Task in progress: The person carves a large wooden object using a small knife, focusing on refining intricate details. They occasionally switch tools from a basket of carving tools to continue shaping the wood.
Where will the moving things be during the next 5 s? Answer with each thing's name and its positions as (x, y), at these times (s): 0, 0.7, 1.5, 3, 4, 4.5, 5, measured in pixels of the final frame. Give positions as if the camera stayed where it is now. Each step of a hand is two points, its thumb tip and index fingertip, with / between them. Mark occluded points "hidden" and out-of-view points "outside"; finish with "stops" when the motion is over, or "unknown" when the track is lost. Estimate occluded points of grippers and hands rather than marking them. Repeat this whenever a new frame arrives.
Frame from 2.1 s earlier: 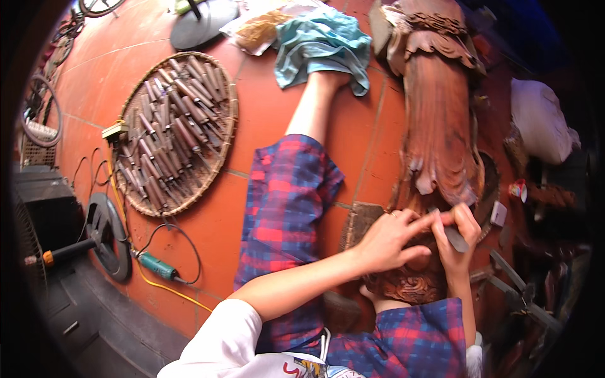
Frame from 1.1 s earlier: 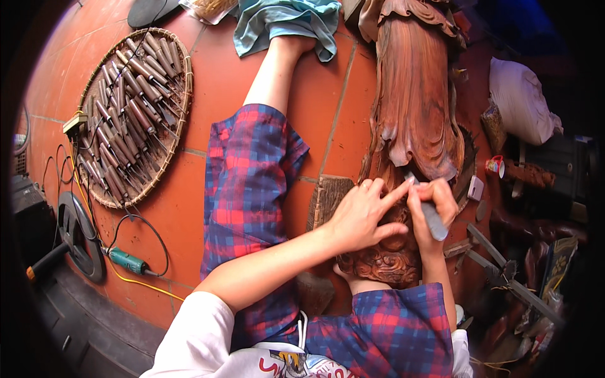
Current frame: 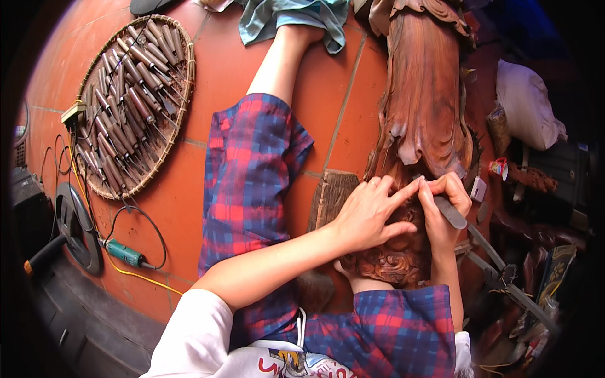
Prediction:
flat steel carving knife: (441, 204) (432, 214) (434, 206) (442, 209) (436, 219) (434, 205) (436, 216)
right hand: (423, 187)/(434, 199) (421, 193)/(430, 201) (419, 181)/(428, 192) (428, 193)/(438, 203) (429, 213)/(441, 219) (424, 196)/(433, 204) (427, 202)/(436, 211)

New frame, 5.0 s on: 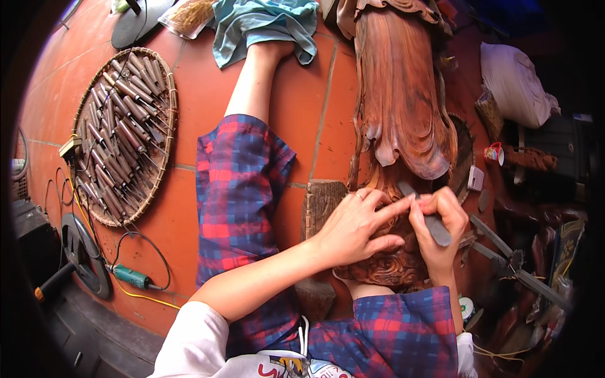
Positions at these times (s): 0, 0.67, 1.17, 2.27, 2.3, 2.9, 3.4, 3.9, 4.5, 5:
flat steel carving knife: (425, 215) (428, 205) (423, 219) (432, 217) (435, 220) (437, 215) (433, 206) (457, 217) (466, 221) (452, 224)
left hand: (396, 240)/(406, 194) (405, 240)/(408, 184) (400, 257)/(406, 200) (402, 261)/(412, 200) (404, 260)/(414, 198) (403, 260)/(413, 196) (402, 251)/(408, 186) (401, 266)/(418, 209) (386, 255)/(406, 224) (380, 254)/(402, 225)
right hand: (414, 201)/(425, 209) (415, 191)/(425, 198) (411, 208)/(421, 215) (416, 203)/(427, 214) (419, 202)/(429, 213) (418, 196)/(429, 208) (414, 187)/(426, 200) (439, 203)/(448, 214) (461, 208)/(453, 197) (435, 206)/(444, 203)

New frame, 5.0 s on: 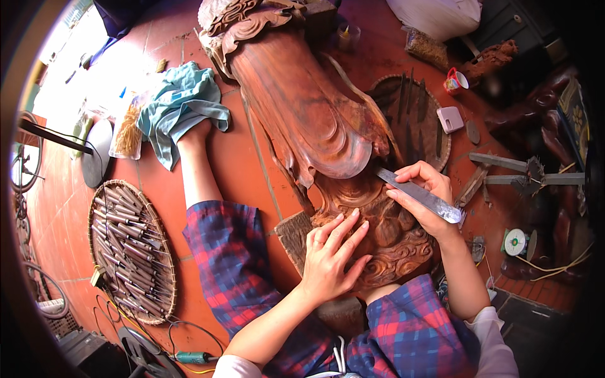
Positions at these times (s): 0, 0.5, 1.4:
flat steel carving knife: (420, 195) (409, 203) (383, 202)
left hand: (366, 258)/(367, 225) (359, 248)/(356, 216) (377, 255)/(358, 229)
right hand: (391, 188)/(399, 180) (378, 198)/(382, 188) (362, 192)/(377, 194)

